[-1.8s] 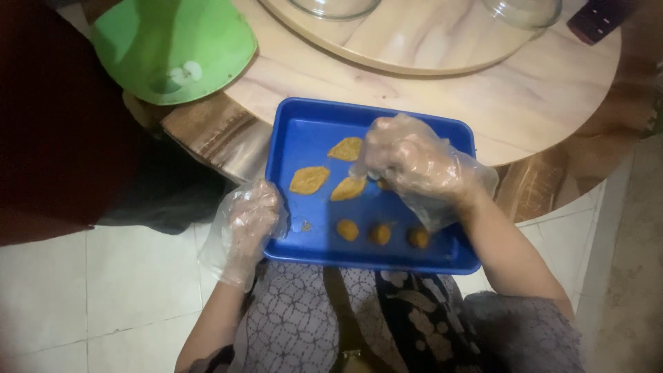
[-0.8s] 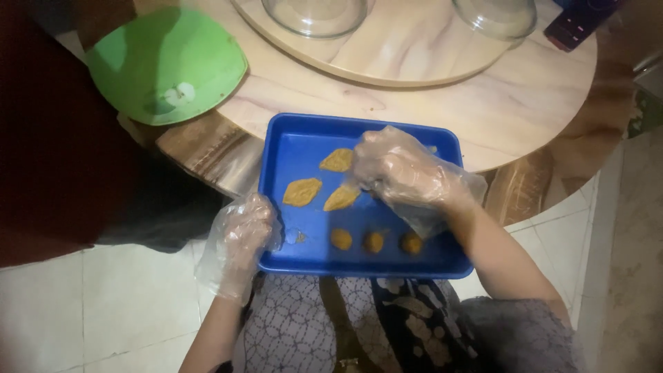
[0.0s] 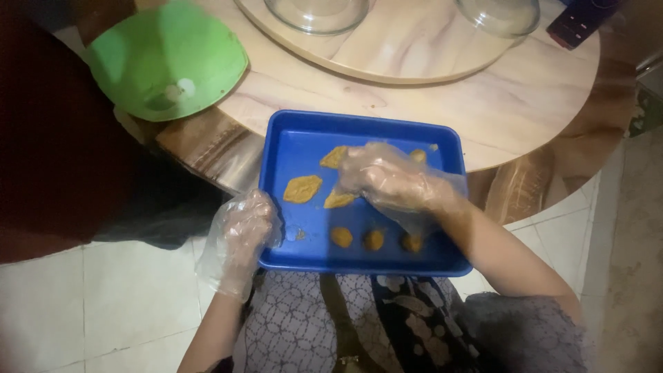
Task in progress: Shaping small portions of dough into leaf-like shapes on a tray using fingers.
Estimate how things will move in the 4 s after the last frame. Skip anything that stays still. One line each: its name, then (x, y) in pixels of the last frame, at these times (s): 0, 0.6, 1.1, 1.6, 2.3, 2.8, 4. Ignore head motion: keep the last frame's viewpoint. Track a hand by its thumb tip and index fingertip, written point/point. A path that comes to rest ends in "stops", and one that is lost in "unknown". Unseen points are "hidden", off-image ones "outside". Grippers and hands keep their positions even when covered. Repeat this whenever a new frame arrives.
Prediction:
left hand: (268, 210)/(272, 228) (268, 213)/(275, 230) (268, 212)/(277, 229) (269, 210)/(280, 226) (268, 210)/(282, 223) (281, 221)/(278, 226) (283, 220)/(279, 224)
right hand: (344, 179)/(347, 191) (338, 189)/(331, 202) (329, 216)/(329, 204) (326, 207)/(328, 208) (358, 171)/(368, 193) (362, 157)/(369, 185) (349, 188)/(335, 203)

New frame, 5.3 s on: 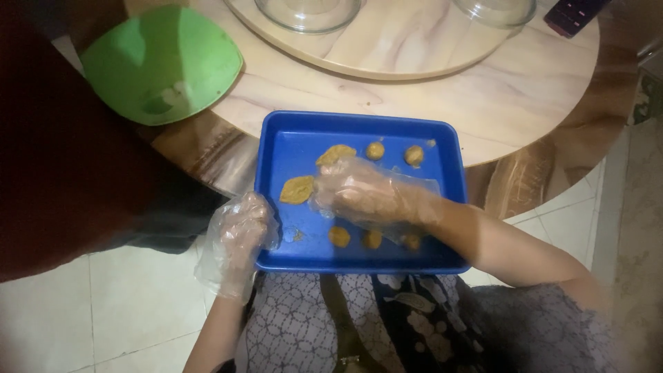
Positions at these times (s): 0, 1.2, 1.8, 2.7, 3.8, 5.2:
right hand: (323, 196)/(318, 201) (366, 180)/(354, 192) (354, 171)/(375, 195) (352, 169)/(368, 186) (355, 192)/(367, 181) (343, 217)/(352, 194)

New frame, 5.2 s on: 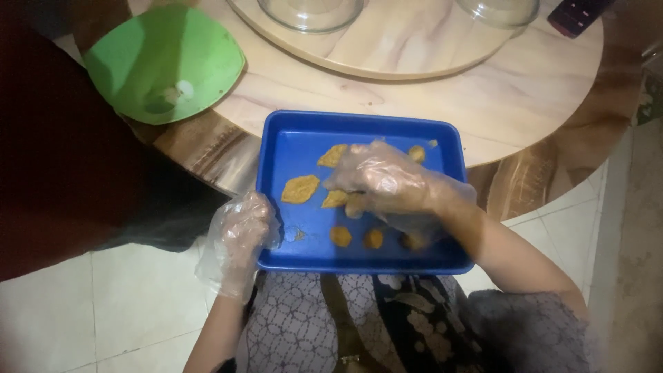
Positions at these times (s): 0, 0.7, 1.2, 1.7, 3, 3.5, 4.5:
left hand: (271, 211)/(272, 222) (271, 212)/(276, 226) (264, 212)/(270, 222) (274, 211)/(275, 219) (272, 213)/(276, 220) (277, 215)/(276, 223) (270, 216)/(270, 235)
right hand: (345, 217)/(353, 193) (331, 192)/(327, 203) (327, 197)/(329, 207) (338, 187)/(335, 206) (357, 167)/(363, 190) (357, 180)/(362, 196) (459, 117)/(479, 116)

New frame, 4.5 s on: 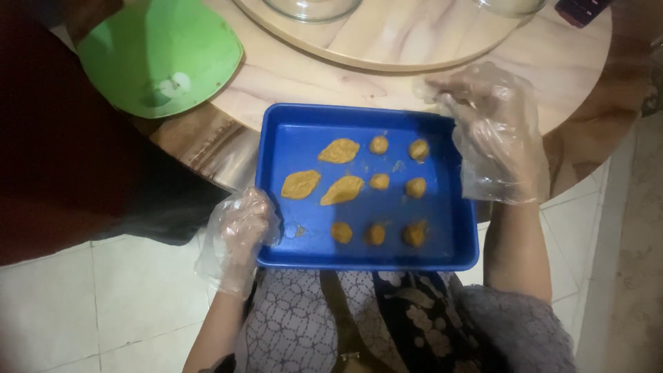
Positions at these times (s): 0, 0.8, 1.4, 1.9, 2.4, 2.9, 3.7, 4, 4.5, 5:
leaf-shaped dough piece: (343, 190) (343, 192) (333, 195) (332, 198) (339, 195) stops
left hand: (270, 213)/(269, 232) (267, 210)/(272, 242) (270, 209)/(272, 235) (274, 214)/(273, 235) (267, 203)/(278, 227) (259, 208)/(283, 231) (263, 218)/(274, 247) (272, 213)/(272, 249) (268, 192)/(282, 240) (271, 192)/(280, 235)
right hand: (464, 112)/(483, 111) (370, 197)/(350, 213) (369, 190)/(363, 205) (354, 181)/(341, 196) (352, 175)/(341, 195) (355, 171)/(345, 191) (366, 162)/(347, 179) (360, 186)/(346, 177) (357, 191)/(354, 182) (358, 192)/(360, 182)

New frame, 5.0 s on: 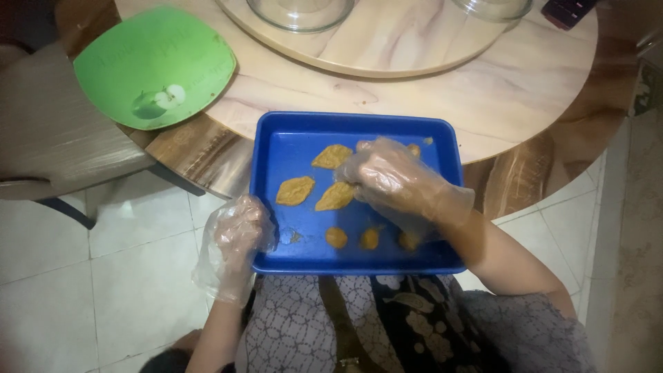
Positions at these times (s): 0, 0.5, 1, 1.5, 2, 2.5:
left hand: (265, 199)/(275, 241) (269, 199)/(275, 236) (270, 213)/(271, 244) (247, 201)/(228, 215) (231, 204)/(213, 230) (241, 211)/(232, 250)
right hand: (352, 196)/(355, 186) (343, 210)/(350, 191) (326, 198)/(329, 186) (400, 116)/(385, 101) (329, 211)/(341, 190) (328, 217)/(338, 190)

